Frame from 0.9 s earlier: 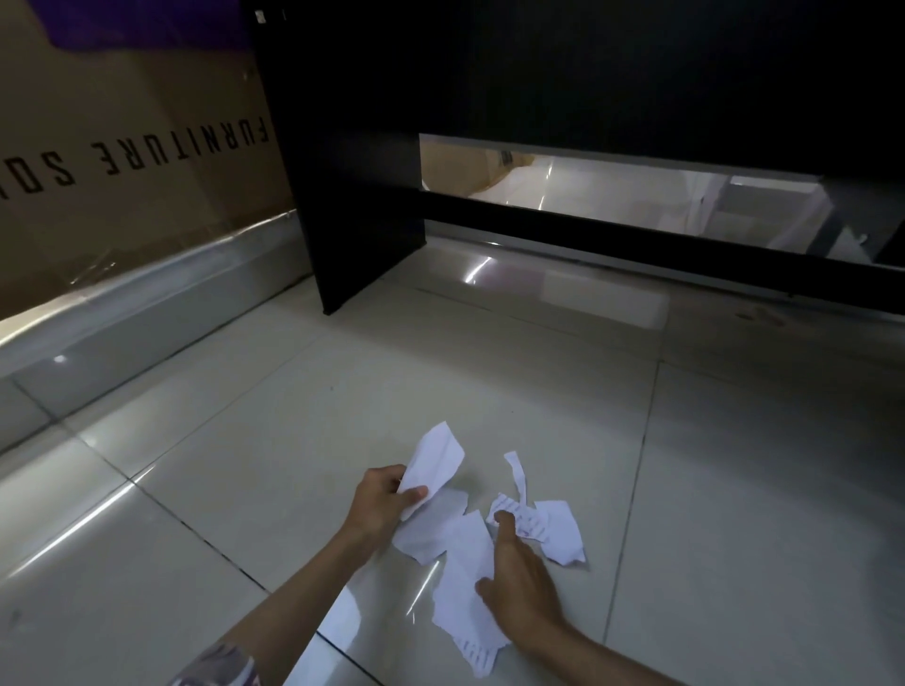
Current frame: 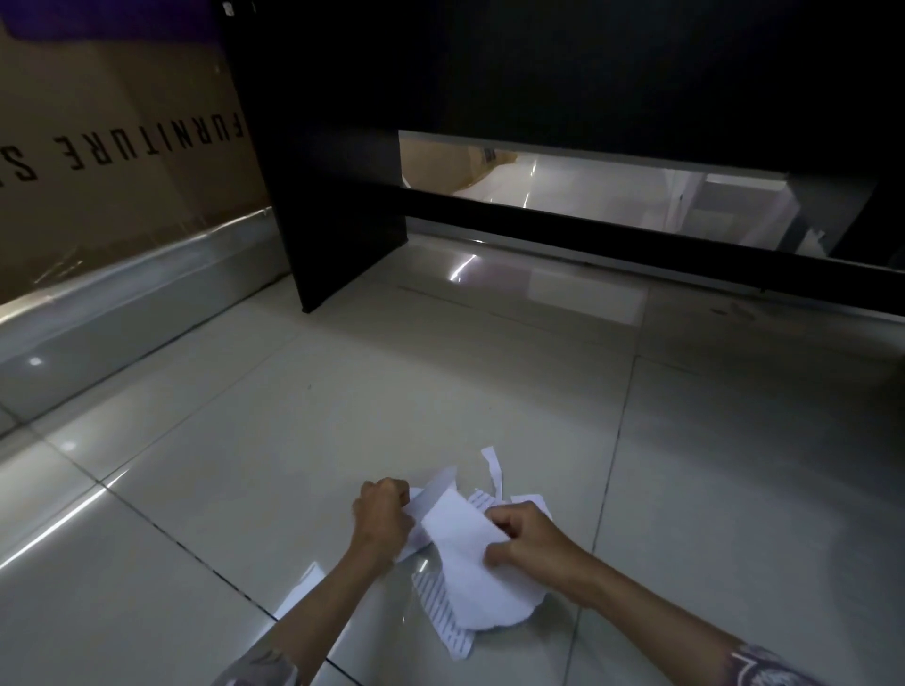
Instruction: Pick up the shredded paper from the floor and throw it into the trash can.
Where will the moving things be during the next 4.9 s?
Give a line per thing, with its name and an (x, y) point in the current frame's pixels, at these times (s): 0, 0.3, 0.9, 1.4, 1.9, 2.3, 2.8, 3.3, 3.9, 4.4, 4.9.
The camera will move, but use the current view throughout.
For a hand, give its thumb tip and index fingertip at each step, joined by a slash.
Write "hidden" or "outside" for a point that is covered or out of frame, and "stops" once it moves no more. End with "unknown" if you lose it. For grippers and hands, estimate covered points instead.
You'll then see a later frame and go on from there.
creased white paper scraps: (428, 499) (430, 495) (429, 497) (424, 456) (680, 411) outside outside hidden hidden hidden hidden
large torn white paper: (475, 566) (456, 578) (456, 559) (502, 478) (832, 431) outside outside hidden hidden hidden hidden
triangular printed paper scrap: (441, 611) (441, 611) (441, 611) (441, 611) (441, 611) (441, 611) (441, 611) (441, 611) (441, 611) (441, 611) (463, 568)
left hand: (395, 515)/(401, 517) (411, 513)/(411, 509) (403, 515)/(394, 504) (423, 468)/(413, 427) (695, 396)/(701, 404) outside outside outside (638, 437)/(632, 424) (464, 540)/(449, 496) (456, 560)/(454, 540)
right hand: (482, 554)/(492, 550) (463, 562)/(461, 563) (483, 539)/(481, 538) (506, 470)/(499, 461) (840, 416)/(812, 401) outside outside outside (800, 435)/(811, 443) (555, 479)/(555, 480) (538, 498)/(537, 479)

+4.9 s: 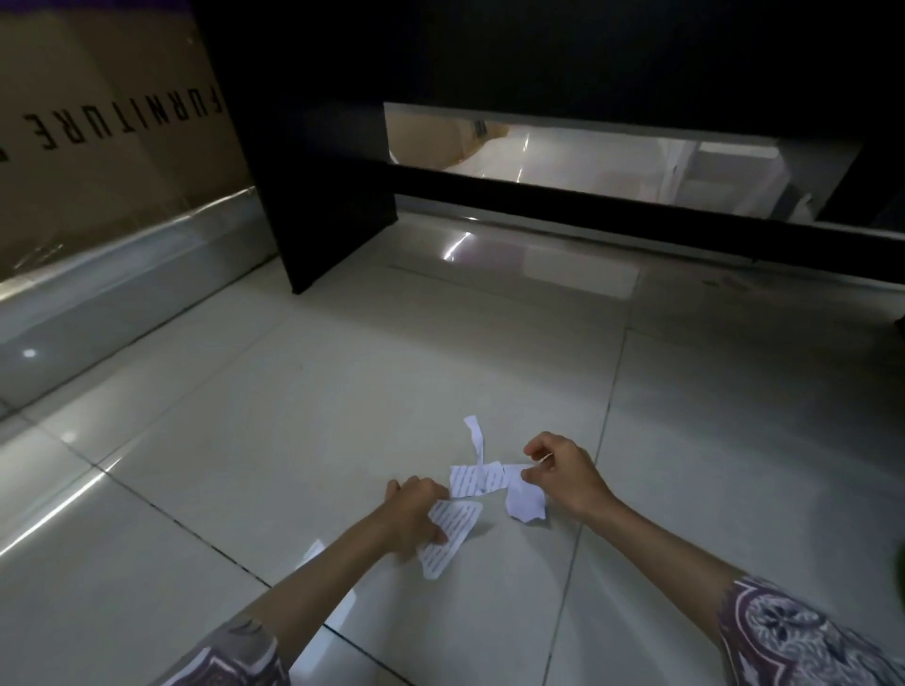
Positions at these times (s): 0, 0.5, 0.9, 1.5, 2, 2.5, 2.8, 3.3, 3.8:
triangular printed paper scrap: (448, 535) (465, 507) (468, 508) (459, 516) (462, 493) (795, 436) outside outside outside
small white paper scrap: (525, 494) (520, 501) (516, 436) (450, 444) (506, 428) (886, 342) outside outside outside
narrow white paper strip: (477, 438) (477, 438) (477, 438) hidden hidden (854, 412) outside outside hidden
left hand: (446, 530)/(444, 511) (465, 495)/(466, 468) (462, 491)/(462, 474) (451, 498)/(465, 483) (457, 483)/(444, 481) (748, 415)/(743, 408) outside outside outside
right hand: (524, 468)/(524, 450) (525, 481)/(519, 472) (533, 424)/(531, 428) (471, 443)/(473, 449) (521, 442)/(518, 442) (873, 367)/(887, 379) outside outside outside

